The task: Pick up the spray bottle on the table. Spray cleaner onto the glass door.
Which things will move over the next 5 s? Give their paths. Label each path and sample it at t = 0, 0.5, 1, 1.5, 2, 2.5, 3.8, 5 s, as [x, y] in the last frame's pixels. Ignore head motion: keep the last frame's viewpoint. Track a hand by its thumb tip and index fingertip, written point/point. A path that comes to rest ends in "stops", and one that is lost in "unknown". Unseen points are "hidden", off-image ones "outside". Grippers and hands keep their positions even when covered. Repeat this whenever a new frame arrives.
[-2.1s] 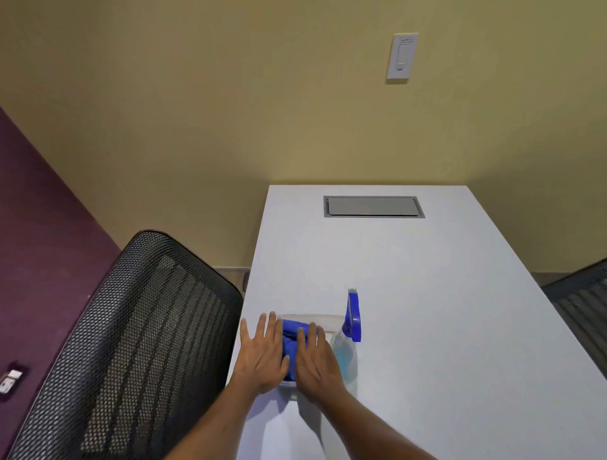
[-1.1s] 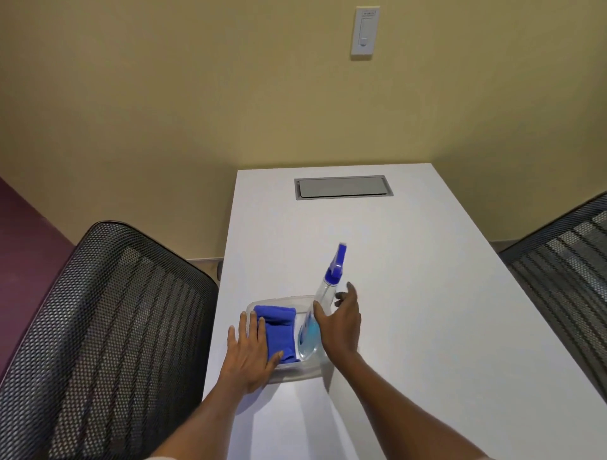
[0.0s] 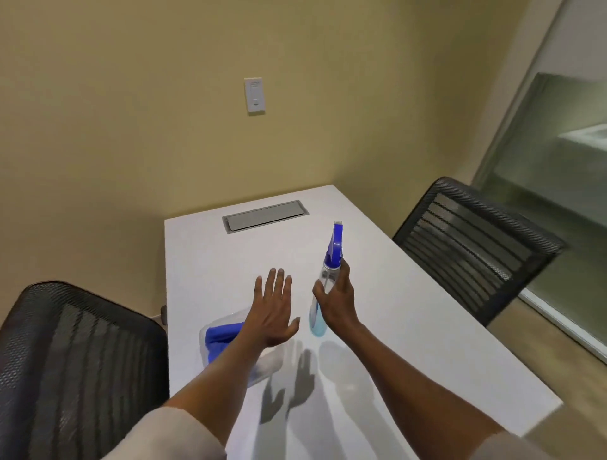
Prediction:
clear spray bottle with blue trigger: [327, 280] [542, 355] hidden hidden hidden hidden hidden hidden
left hand: [299, 316]/[287, 277] [478, 363]/[478, 310] unknown
right hand: [311, 282]/[333, 258] [522, 347]/[557, 331] unknown

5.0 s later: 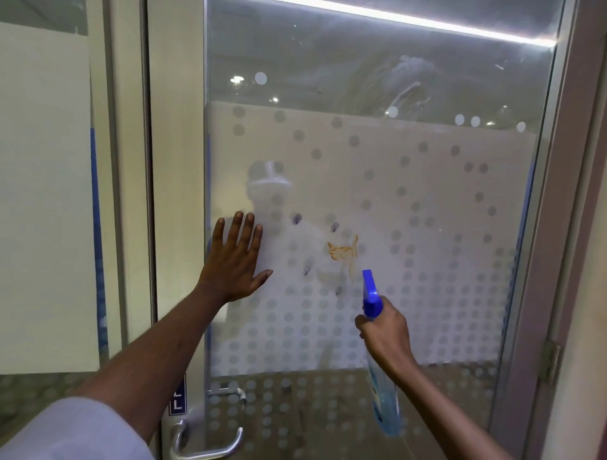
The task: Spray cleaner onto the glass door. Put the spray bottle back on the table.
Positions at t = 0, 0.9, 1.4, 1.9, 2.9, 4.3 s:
clear spray bottle with blue trigger: [379, 353] [324, 326] [313, 334] [187, 372] hidden hidden
left hand: [270, 265]/[256, 221] [271, 266]/[257, 222] [260, 275]/[247, 231] [137, 351]/[115, 294] unknown
right hand: [359, 321]/[363, 315] [300, 302]/[304, 294] [295, 308]/[298, 295] [155, 332]/[177, 330] unknown

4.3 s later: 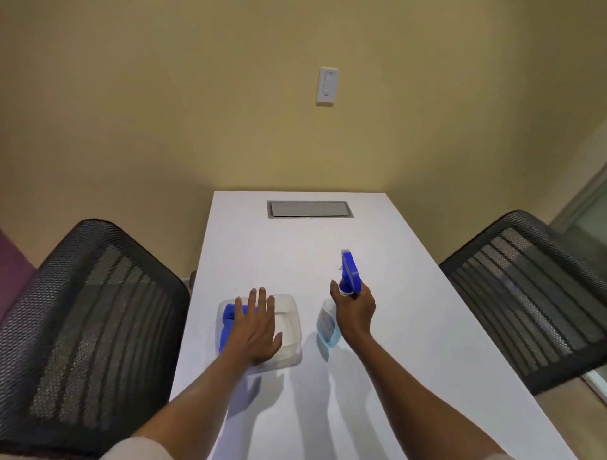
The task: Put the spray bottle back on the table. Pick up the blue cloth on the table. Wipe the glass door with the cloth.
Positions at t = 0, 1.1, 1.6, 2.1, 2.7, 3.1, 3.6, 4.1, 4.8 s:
blue cloth: [230, 326] [230, 326] [252, 317] [249, 312] [286, 308] outside hidden hidden hidden
left hand: [280, 330]/[268, 295] [255, 341]/[239, 322] [250, 327]/[236, 296] [251, 328]/[234, 296] [308, 313]/[276, 247] [493, 367]/[499, 311] unknown
right hand: [335, 284]/[343, 288] [296, 338]/[322, 324] [254, 319]/[265, 307] [253, 313]/[258, 313] [297, 273]/[300, 278] [484, 323]/[481, 323] unknown

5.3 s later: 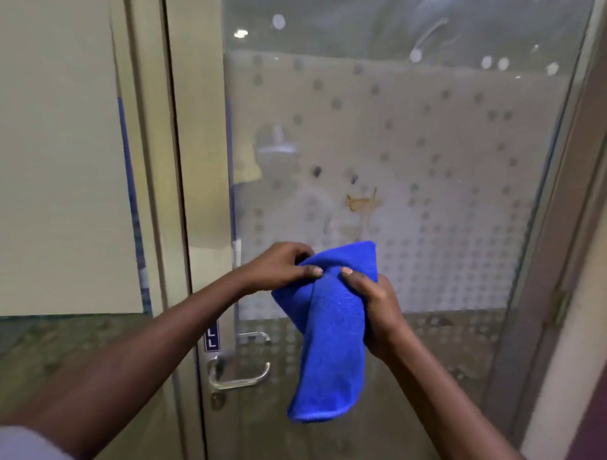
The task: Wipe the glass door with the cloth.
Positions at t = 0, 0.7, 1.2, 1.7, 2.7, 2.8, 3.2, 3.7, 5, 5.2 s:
blue cloth: [331, 327] [368, 209] [364, 188] [334, 201] [358, 192] [345, 204] [378, 276] [356, 182] [397, 239] [412, 187]
left hand: [326, 272]/[314, 270] [303, 200]/[290, 160] [296, 196]/[285, 157] [287, 212]/[270, 174] [290, 213]/[272, 174] stops
right hand: [341, 273]/[329, 274] [369, 175]/[367, 188] [334, 174]/[355, 149] [291, 200]/[309, 163] [319, 183]/[350, 153] [304, 201]/[330, 167] [344, 272]/[370, 243] [316, 177]/[345, 145] [359, 235]/[383, 203] [379, 170]/[415, 151]

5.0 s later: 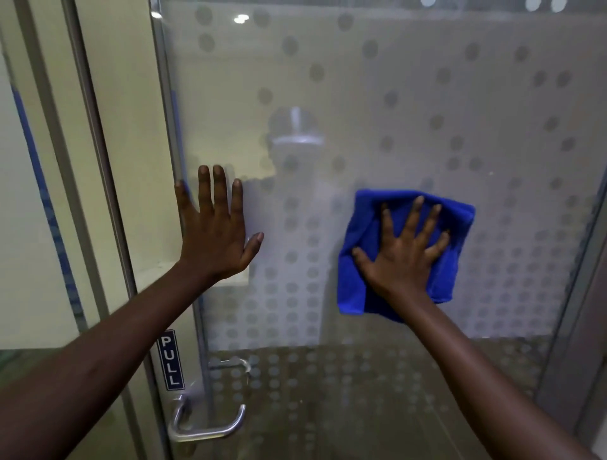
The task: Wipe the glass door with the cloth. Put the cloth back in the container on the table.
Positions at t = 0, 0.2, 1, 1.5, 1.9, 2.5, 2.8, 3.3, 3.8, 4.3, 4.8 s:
blue cloth: [404, 252] [425, 183] [418, 293] [371, 211] [340, 224] [305, 270] [240, 331] outside hidden hidden hidden
left hand: [261, 226]/[235, 172] [262, 225]/[235, 173] [264, 226]/[235, 172] [268, 216]/[235, 183] [308, 207]/[269, 200] [293, 230]/[306, 232] [202, 253]/[221, 258] outside unknown
right hand: [354, 248]/[385, 204] [378, 161]/[429, 133] [369, 292]/[399, 250] [314, 201]/[356, 156] [317, 202]/[326, 167] [323, 242]/[398, 214] [256, 313]/[263, 322] outside unknown

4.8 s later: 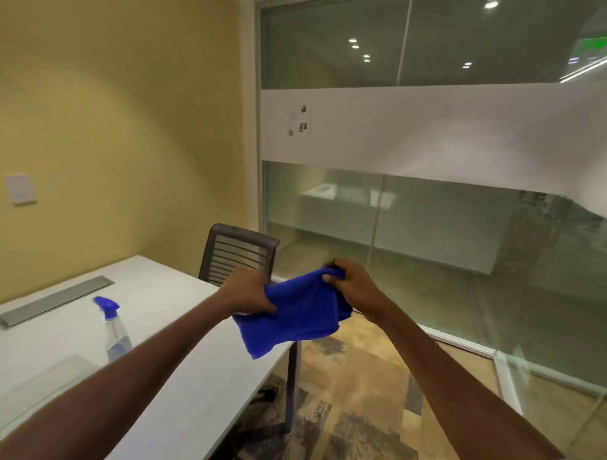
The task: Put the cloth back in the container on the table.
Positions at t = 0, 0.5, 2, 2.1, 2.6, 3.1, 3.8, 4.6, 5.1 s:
clear spray bottle with blue trigger: [114, 330] [114, 330] [114, 330] [114, 330] [114, 330] [114, 330] [114, 330] [113, 332] [105, 308]
blue cloth: [294, 310] [169, 353] [19, 414] [20, 416] [31, 423] [24, 413] [32, 408] [38, 404] [38, 404]
left hand: [276, 308]/[270, 301] [176, 333]/[178, 326] [0, 399]/outside [3, 399]/outside [27, 413]/[23, 412] [33, 411]/[15, 409] [36, 395]/[9, 400] [52, 399]/[11, 395] [52, 401]/[14, 395]
right hand: [326, 279]/[321, 276] [157, 295]/[153, 282] [13, 395]/[7, 384] [17, 393]/[9, 396] [31, 409]/[35, 412] [32, 393]/[35, 392] [41, 390]/[39, 376] [103, 343]/[119, 327] [91, 320]/[110, 307]

